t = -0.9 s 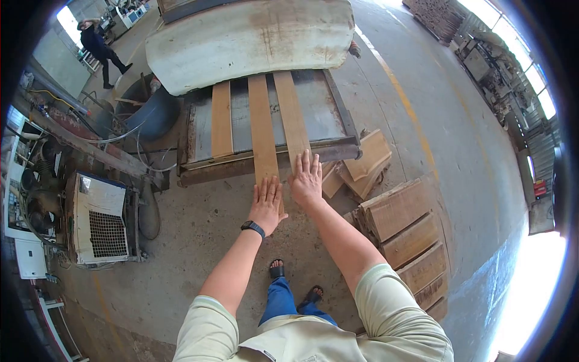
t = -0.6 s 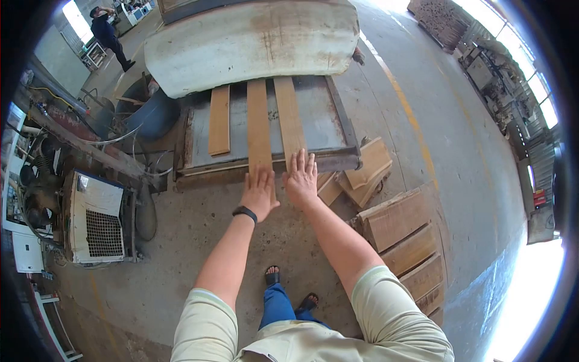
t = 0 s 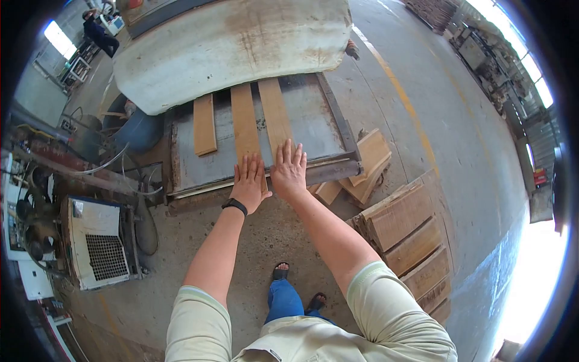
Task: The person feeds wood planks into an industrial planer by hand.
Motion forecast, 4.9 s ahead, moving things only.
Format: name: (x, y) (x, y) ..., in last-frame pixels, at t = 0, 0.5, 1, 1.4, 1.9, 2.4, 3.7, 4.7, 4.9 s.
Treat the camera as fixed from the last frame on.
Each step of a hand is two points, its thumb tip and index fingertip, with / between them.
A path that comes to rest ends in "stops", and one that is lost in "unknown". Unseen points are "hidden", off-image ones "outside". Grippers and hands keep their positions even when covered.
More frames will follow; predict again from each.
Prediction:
light wood plank: (245, 129) (240, 118) (255, 136) hidden hidden hidden (234, 112) (234, 112) hidden
light wood plank: (276, 119) (320, 125) (347, 196) hidden hidden hidden (234, 247) hidden hidden
long wood plank with yellow end: hidden (353, 344) (353, 344) (353, 344) (373, 333) (373, 342) (346, 336) (245, 275) (235, 263)
long wood plank: hidden hidden hidden hidden hidden hidden (355, 348) (326, 274) (320, 256)
left hand: (270, 193)/(260, 161) (258, 171)/(256, 141) (303, 209)/(307, 189) (338, 333)/(341, 325) (340, 345)/(338, 338) (340, 345)/(337, 339) outside/(306, 361) (248, 347)/(250, 345) (241, 338)/(242, 337)
right hand: (274, 167)/(283, 145) (269, 155)/(281, 137) (344, 331)/(345, 329) (349, 357)/(351, 361) (352, 342)/(359, 349) outside outside/(353, 361) (339, 303)/(334, 300) (334, 291)/(331, 289)

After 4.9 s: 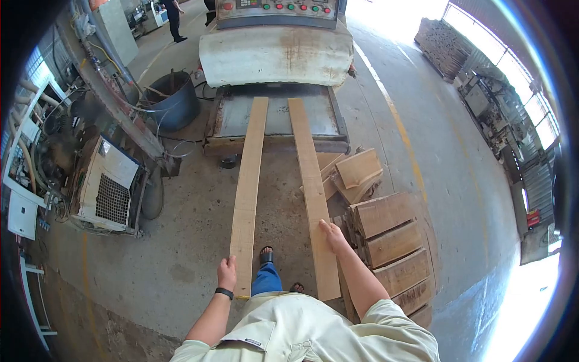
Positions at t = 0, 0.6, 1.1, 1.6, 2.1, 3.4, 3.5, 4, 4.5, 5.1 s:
long wood plank with yellow end: (248, 188) (242, 160) (238, 166) (237, 158) (247, 149) (241, 182) (239, 179) (248, 165) (244, 167) (268, 135)
long wood plank: (313, 190) (298, 146) (296, 131) (292, 125) (290, 118) (289, 110) (288, 108) (290, 98) stops
left hand: (233, 255)/(233, 261) (230, 217)/(226, 221) (212, 233)/(232, 234) (217, 205)/(231, 208) (241, 184)/(236, 185) (220, 262)/(220, 256) (221, 251)/(220, 247) (231, 223)/(233, 224) (222, 231)/(234, 237) (261, 170)/(259, 158)
right hand: (321, 221)/(318, 227) (304, 175)/(316, 172) (297, 183)/(309, 168) (292, 166)/(303, 152) (289, 152)/(300, 140) (285, 126)/(295, 115) (284, 128)/(293, 116) (257, 179)/(250, 181) (235, 195)/(238, 195) (272, 172)/(276, 172)

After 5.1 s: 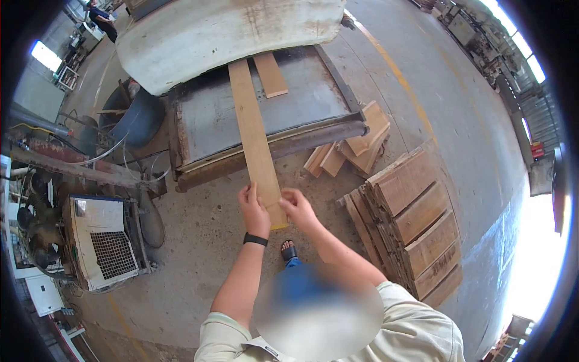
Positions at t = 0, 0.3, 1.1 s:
long wood plank with yellow end: (255, 143) (258, 126) (260, 97)
left hand: (262, 200)/(254, 184) (276, 167)/(262, 152) (266, 111)/(254, 101)
right hand: (279, 201)/(282, 193) (287, 182)/(283, 182) (340, 286)/(342, 286)

